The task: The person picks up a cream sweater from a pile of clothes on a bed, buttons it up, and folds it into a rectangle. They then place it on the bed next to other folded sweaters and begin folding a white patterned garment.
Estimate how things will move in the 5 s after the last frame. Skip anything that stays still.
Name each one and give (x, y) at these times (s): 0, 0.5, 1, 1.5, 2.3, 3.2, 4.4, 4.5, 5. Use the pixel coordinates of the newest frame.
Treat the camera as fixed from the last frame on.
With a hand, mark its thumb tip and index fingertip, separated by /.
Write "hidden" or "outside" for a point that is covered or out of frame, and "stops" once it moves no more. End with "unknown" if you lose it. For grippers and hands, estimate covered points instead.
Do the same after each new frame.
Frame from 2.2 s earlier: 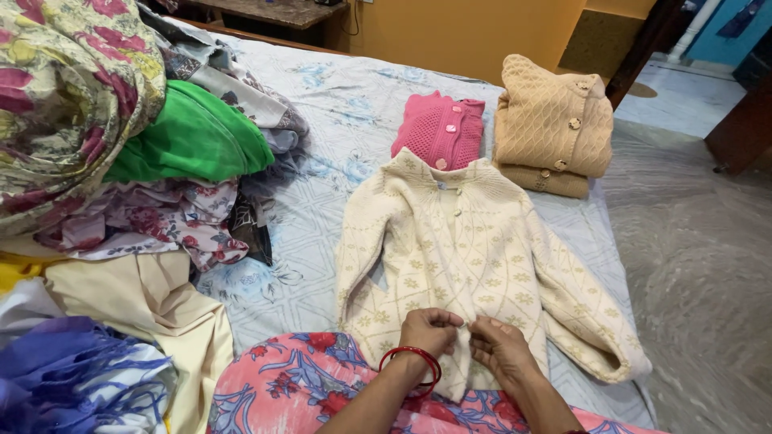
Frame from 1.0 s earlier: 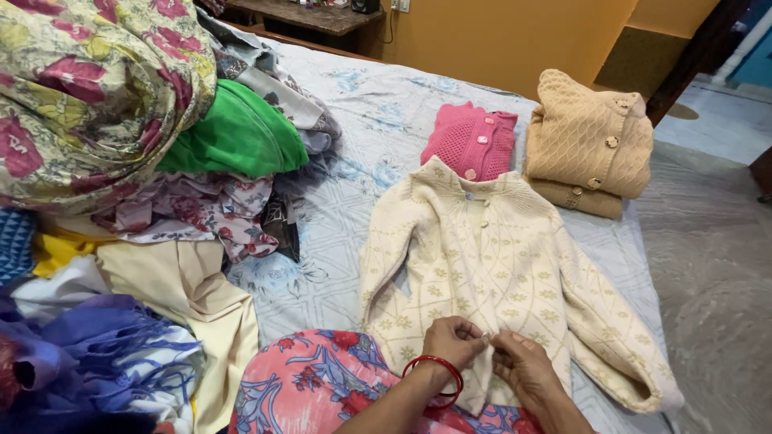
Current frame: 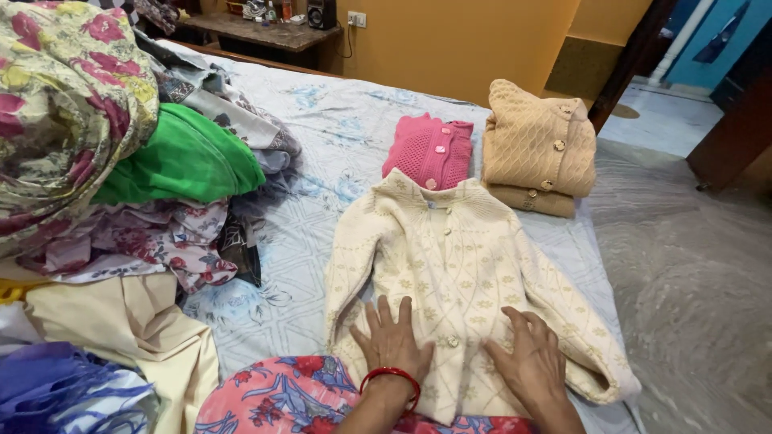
left hand: (433, 343)/(408, 305) (408, 374)/(380, 329) (435, 338)/(415, 320) (441, 330)/(430, 321) (445, 315)/(446, 313) (448, 316)/(449, 318) (450, 321)/(451, 317) stops
right hand: (483, 340)/(498, 315) (494, 381)/(485, 338) (476, 338)/(479, 339) (450, 332)/(458, 329) (461, 315)/(463, 309) (460, 322)/(459, 317) (463, 314)/(457, 321) stops

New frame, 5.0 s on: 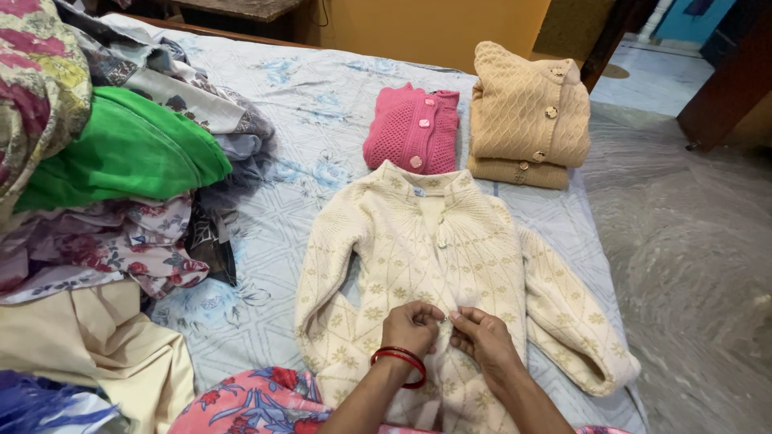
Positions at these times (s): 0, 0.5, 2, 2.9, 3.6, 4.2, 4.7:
left hand: (435, 326)/(439, 318) (435, 327)/(439, 320) (429, 324)/(442, 318) (435, 328)/(433, 328) (442, 329)/(434, 329) (440, 320)/(438, 325) (425, 330)/(396, 287)
right hand: (452, 313)/(448, 318) (448, 315)/(447, 319) (454, 316)/(452, 322) (451, 321)/(446, 320) (452, 317)/(450, 325) (451, 321)/(446, 316) (454, 338)/(481, 300)

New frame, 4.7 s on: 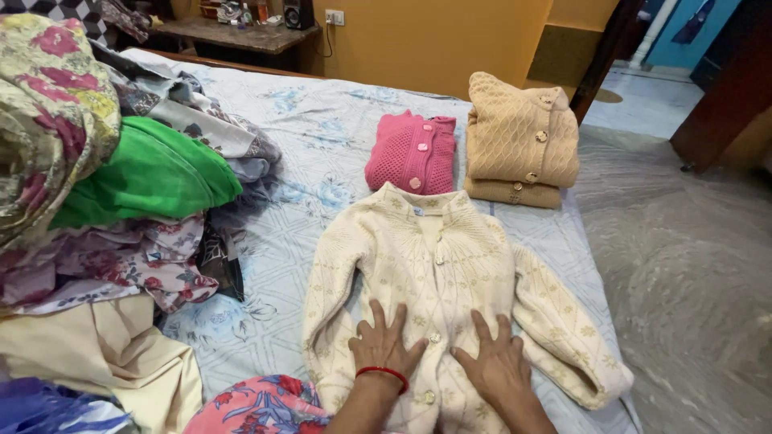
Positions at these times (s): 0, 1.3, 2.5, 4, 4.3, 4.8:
cream patterned cardigan sweater: (437, 311) (436, 319) (438, 330) stops
left hand: (426, 345)/(398, 304) (442, 319)/(422, 301) (433, 308)/(434, 309) (440, 312)/(434, 309) (442, 316)/(435, 310) (436, 312)/(437, 311)
right hand: (454, 354)/(480, 317) (453, 315)/(450, 303) (443, 310)/(444, 303) (453, 310)/(445, 307) stops

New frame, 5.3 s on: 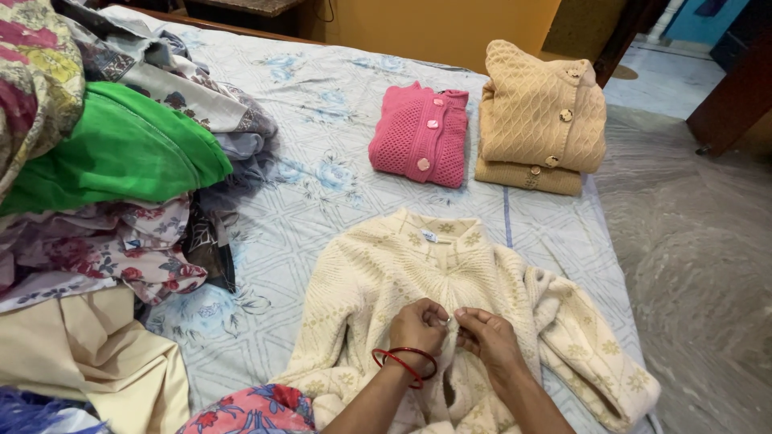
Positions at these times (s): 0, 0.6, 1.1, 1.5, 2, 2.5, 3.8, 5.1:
cream patterned cardigan sweater: (450, 338) (450, 338) (449, 339) (448, 340) (441, 337) (441, 362) (442, 351) (446, 353)
left hand: (445, 327)/(440, 319) (440, 327)/(444, 319) (445, 325)/(439, 323) (442, 323)/(442, 325) (415, 351)/(408, 303) (396, 378)/(408, 354) (428, 324)/(415, 322) (441, 317)/(441, 318)
right hand: (459, 313)/(454, 318) (459, 314)/(455, 315) (457, 317)/(455, 316) (456, 321)/(456, 313) (458, 343)/(463, 299) (494, 396)/(471, 359) (447, 338)/(450, 328) (454, 326)/(453, 318)

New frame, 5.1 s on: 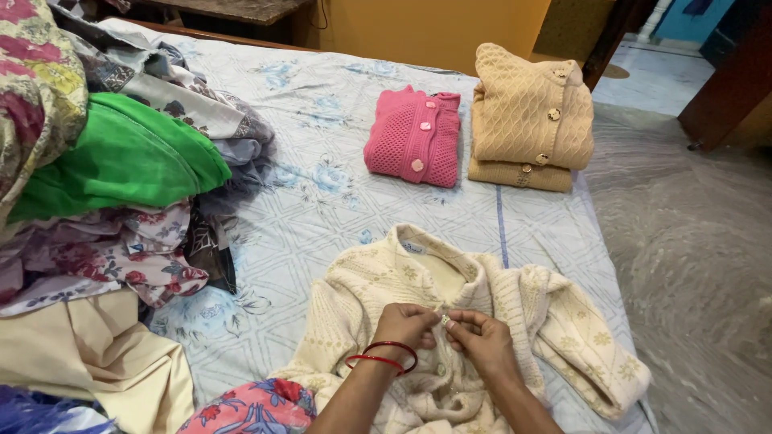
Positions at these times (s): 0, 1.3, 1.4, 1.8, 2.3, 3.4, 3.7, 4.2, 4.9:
cream patterned cardigan sweater: (442, 352) (447, 351) (447, 351) (447, 350) (446, 349) (444, 345) (447, 343) (446, 346) (431, 325)
left hand: (436, 317)/(436, 318) (445, 327)/(441, 318) (443, 327)/(443, 318) (443, 330)/(440, 320) (440, 328)/(440, 318) (440, 327)/(436, 325) (441, 328)/(438, 325) (443, 321)/(436, 325) (358, 261)/(354, 248)
right hand: (449, 325)/(448, 317) (457, 318)/(449, 317) (458, 317)/(450, 317) (452, 316)/(447, 319) (456, 315)/(450, 318) (455, 317)/(452, 315) (458, 318)/(454, 315) (456, 318)/(453, 317) (439, 311)/(443, 295)

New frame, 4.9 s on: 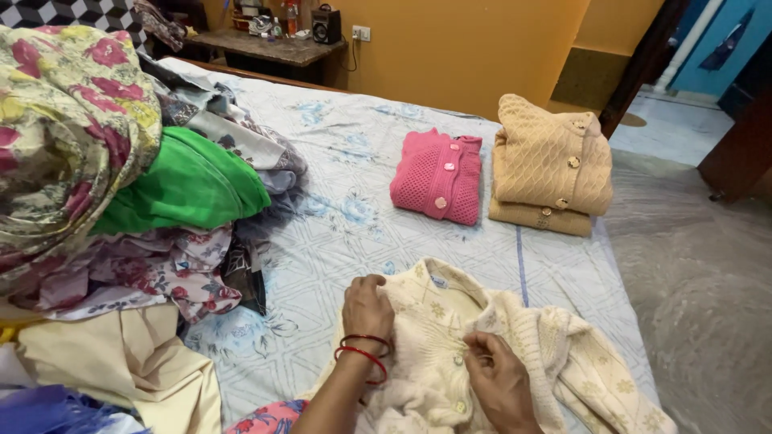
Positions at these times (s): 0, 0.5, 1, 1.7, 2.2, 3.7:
cream patterned cardigan sweater: (456, 368) (437, 340) (449, 351) (446, 357) (443, 355) (557, 234)
left hand: (385, 296)/(382, 283) (375, 296)/(365, 269) (365, 291)/(371, 276) (332, 280)/(333, 271) (333, 275)/(334, 265) outside
right hand: (465, 354)/(469, 337) (410, 267)/(415, 275) (462, 272)/(465, 279) (523, 328)/(523, 308) (527, 332)/(524, 322) outside

